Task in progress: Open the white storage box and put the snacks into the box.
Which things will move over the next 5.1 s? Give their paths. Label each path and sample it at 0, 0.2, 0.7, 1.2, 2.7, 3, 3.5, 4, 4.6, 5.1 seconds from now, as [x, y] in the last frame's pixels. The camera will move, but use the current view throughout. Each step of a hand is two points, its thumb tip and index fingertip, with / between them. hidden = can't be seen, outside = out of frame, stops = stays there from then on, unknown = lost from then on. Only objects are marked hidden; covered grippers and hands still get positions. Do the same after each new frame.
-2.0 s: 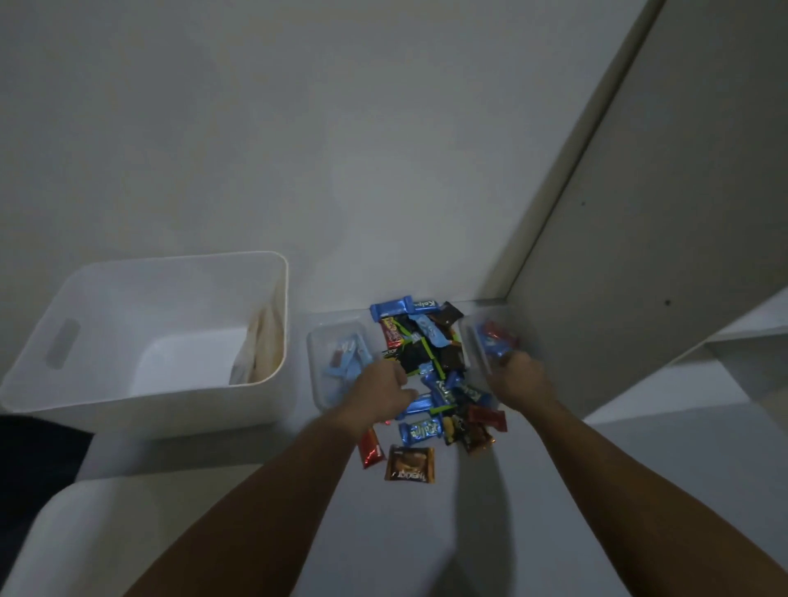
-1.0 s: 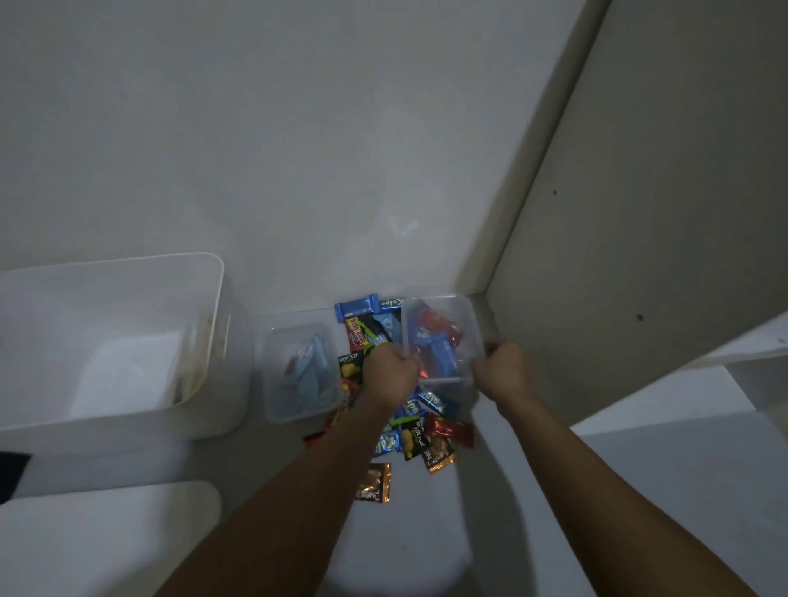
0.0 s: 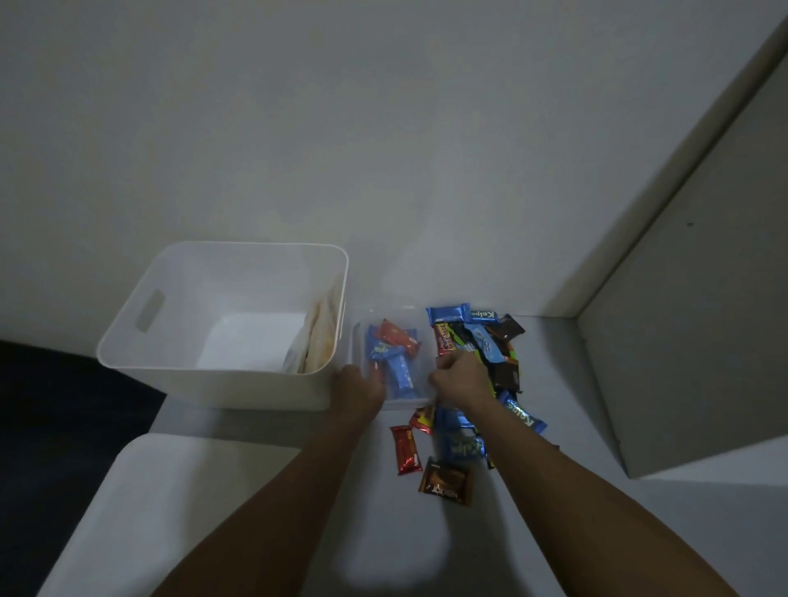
clear tub of red and blue snacks: [393, 356] [393, 355] [430, 338] [345, 246] [207, 334] stops
clear tub of light blue snacks: [393, 382] [393, 381] [433, 370] [355, 293] [236, 349] [242, 339] stops
bunch of red, brown and blue snack packets: [428, 450] [428, 450] [428, 450] [428, 450] [428, 450] [428, 450] [428, 450] [428, 450] [443, 444] [425, 431]
left hand: [380, 363]/[374, 383] [387, 368]/[382, 381] [413, 342]/[409, 348] [315, 245]/[322, 258] [141, 289]/[155, 281] [144, 289]/[158, 283] [245, 282]/[241, 258] [437, 400]/[432, 362] [485, 509]/[464, 419] [467, 457]/[455, 425]
right hand: [436, 378]/[437, 369] [424, 379]/[428, 362] [457, 368]/[453, 363] [378, 255]/[380, 268] [222, 337]/[227, 337] [218, 338]/[238, 336] [299, 279]/[318, 286] [484, 396]/[500, 367] [508, 488]/[489, 393] [502, 450]/[490, 409]

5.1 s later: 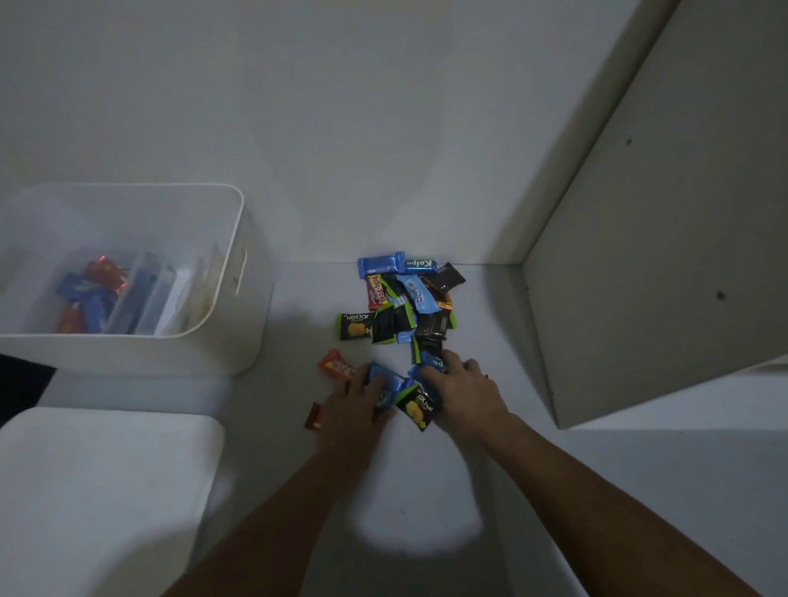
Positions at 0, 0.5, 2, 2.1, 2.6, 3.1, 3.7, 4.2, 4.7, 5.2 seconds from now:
bunch of red, brown and blue snack packets: [355, 391] [360, 397] [400, 403] [400, 403] [388, 393] [328, 295] [142, 250] [171, 302] stops
bunch of black, green and blue snack packets: [425, 391] [427, 392] [457, 398] [458, 397] [456, 373] [384, 284] [185, 235] [187, 285] stops
bunch of blue Kalpa and red snack packets: hidden hidden [467, 372] [465, 369] [457, 382] [447, 398] stops
left hand: [391, 417]/[382, 384] [397, 456]/[376, 375] [409, 441]/[400, 386] [407, 439]/[397, 387] [381, 417]/[382, 390] [308, 333]/[301, 315] [126, 252]/[107, 255] [99, 229]/[125, 263] [177, 200]/[183, 223] [408, 389]/[399, 349]
right hand: [427, 408]/[418, 366] [419, 431]/[415, 356] [459, 423]/[458, 382] [456, 416]/[455, 383] [446, 392]/[443, 366] [348, 309]/[364, 284] [129, 231]/[156, 214] [170, 246]/[182, 240] [279, 233]/[273, 224] [448, 355]/[462, 346]

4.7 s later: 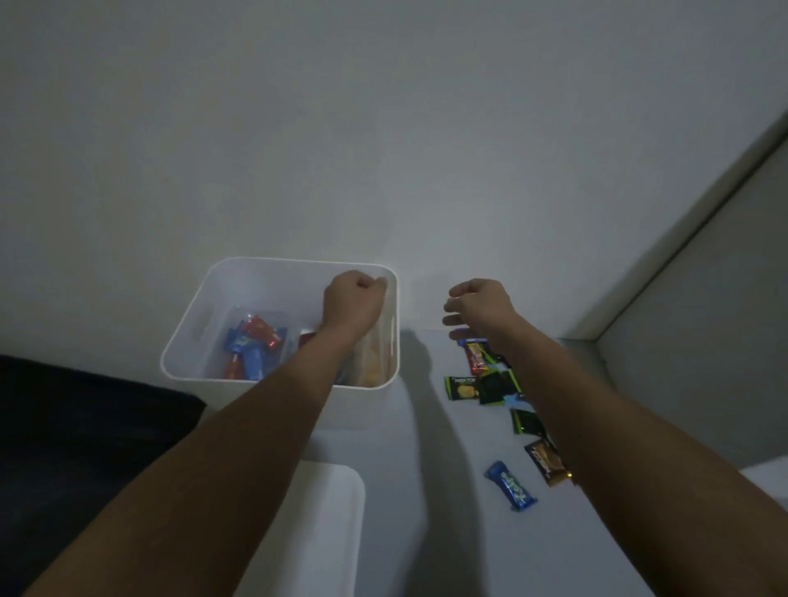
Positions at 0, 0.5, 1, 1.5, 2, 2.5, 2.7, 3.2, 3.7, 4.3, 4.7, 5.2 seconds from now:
bunch of blue and black-green snack packets: hidden hidden [506, 475] [477, 418] [479, 419] [484, 424] [486, 412] [429, 322] [306, 323] [322, 368] stops
bunch of blue Kalpa and red snack packets: [587, 451] [587, 451] [577, 443] [554, 419] [557, 420] [567, 439] [580, 422] [507, 325] [344, 299] hidden hidden hidden
bunch of light blue and red snack packets: [478, 357] [478, 357] [478, 357] [478, 357] [478, 357] [478, 357] [478, 357] [478, 357] [478, 357] [478, 357] [478, 357] [489, 369]
left hand: [382, 280]/[380, 297] [548, 443]/[527, 408] [521, 478]/[514, 434] [511, 439]/[478, 384] [503, 432]/[479, 403] [502, 449]/[490, 426] [510, 423]/[496, 398] [452, 345]/[431, 323] [316, 341]/[300, 298] [364, 313]/[359, 289] [482, 335]/[475, 318] [518, 397]/[497, 370]
right hand: [450, 307]/[449, 300] [576, 414]/[582, 407] [555, 460]/[585, 436] [552, 450]/[545, 412] [551, 451]/[546, 414] [562, 450]/[554, 432] [569, 434]/[562, 423] [491, 344]/[489, 330] [340, 313]/[343, 302] [432, 312]/[429, 302] [544, 346]/[539, 341] [546, 369]/[549, 364]

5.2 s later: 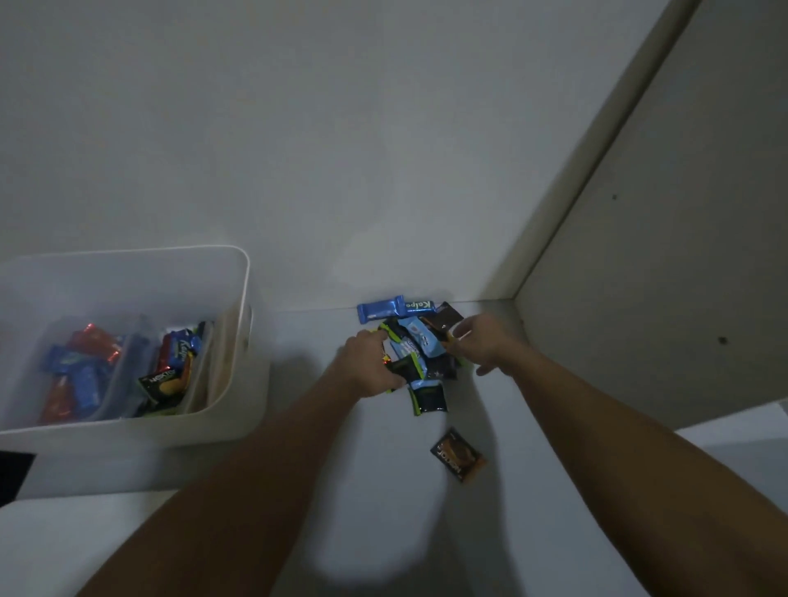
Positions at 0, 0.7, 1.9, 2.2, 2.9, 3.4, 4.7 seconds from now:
bunch of light blue and red snack packets: [393, 348] [399, 355] [347, 303] [249, 263] [166, 364] stops
bunch of light blue and dark snack packets: [427, 345] [438, 344] [409, 317] [315, 277] [172, 310] [177, 337] [177, 337]
left hand: [411, 384]/[394, 351] [408, 367]/[392, 334] [334, 336]/[357, 312] [225, 297]/[247, 276] [81, 319]/[90, 305] [125, 288]/[135, 317] [427, 415]/[431, 380]
right hand: [447, 346]/[456, 337] [439, 350]/[453, 341] [414, 323]/[416, 307] [307, 287]/[311, 267] [127, 309]/[163, 303] [235, 289]/[246, 290] [462, 419]/[471, 397]

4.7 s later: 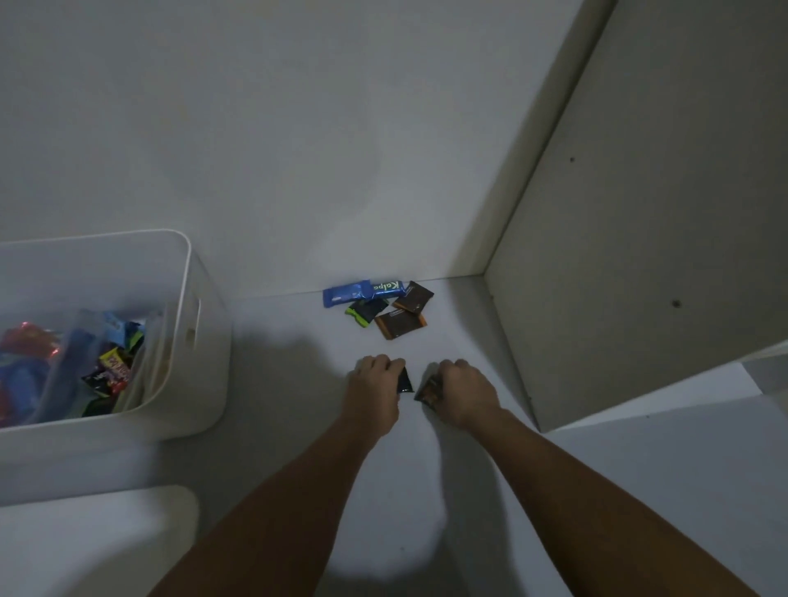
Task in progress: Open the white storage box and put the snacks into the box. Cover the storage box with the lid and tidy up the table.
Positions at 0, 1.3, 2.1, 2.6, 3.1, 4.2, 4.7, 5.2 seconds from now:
white box lid: [86, 551] [86, 551] [86, 551] [86, 551] [86, 551] [86, 551] [86, 551] outside
bunch of blue and black-green snack packets: [355, 302] [372, 311] [347, 354] [346, 353] [196, 254] [63, 362] stops
bunch of brown and blue snack packets: [403, 305] [397, 327] [395, 348] [398, 346] [283, 256] [124, 346] stops
left hand: [395, 397]/[399, 362] [373, 326]/[364, 300] [357, 383]/[348, 351] [342, 367]/[338, 359] [191, 264]/[183, 252] outside outside outside
right hand: [430, 400]/[440, 377] [406, 342]/[393, 299] [401, 360]/[392, 324] [401, 355]/[403, 338] [259, 269]/[264, 256] [51, 317]/[86, 311] outside/[44, 437] outside/[141, 545]

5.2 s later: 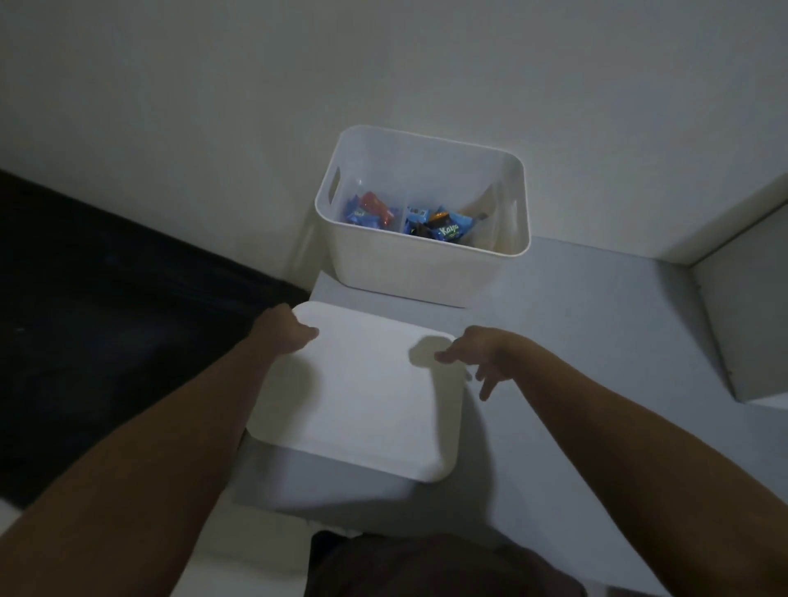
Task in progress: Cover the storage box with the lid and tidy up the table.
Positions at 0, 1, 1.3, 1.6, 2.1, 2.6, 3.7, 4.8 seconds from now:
white box lid: [359, 389] [368, 319] [402, 238] [418, 199] [423, 190] [427, 199] [424, 199] [434, 215]
left hand: [317, 331]/[290, 326] [251, 244]/[254, 274] [279, 165]/[289, 190] [305, 152]/[317, 144] [323, 148]/[332, 151] [333, 158]/[345, 149] [423, 190]/[407, 169] [386, 191]/[367, 170]
right hand: [436, 361]/[455, 354] [468, 302]/[481, 301] [510, 221]/[532, 212] [532, 189]/[540, 178] [531, 171]/[525, 177] [535, 179]/[529, 180] [469, 197]/[480, 208] [477, 212]/[492, 207]

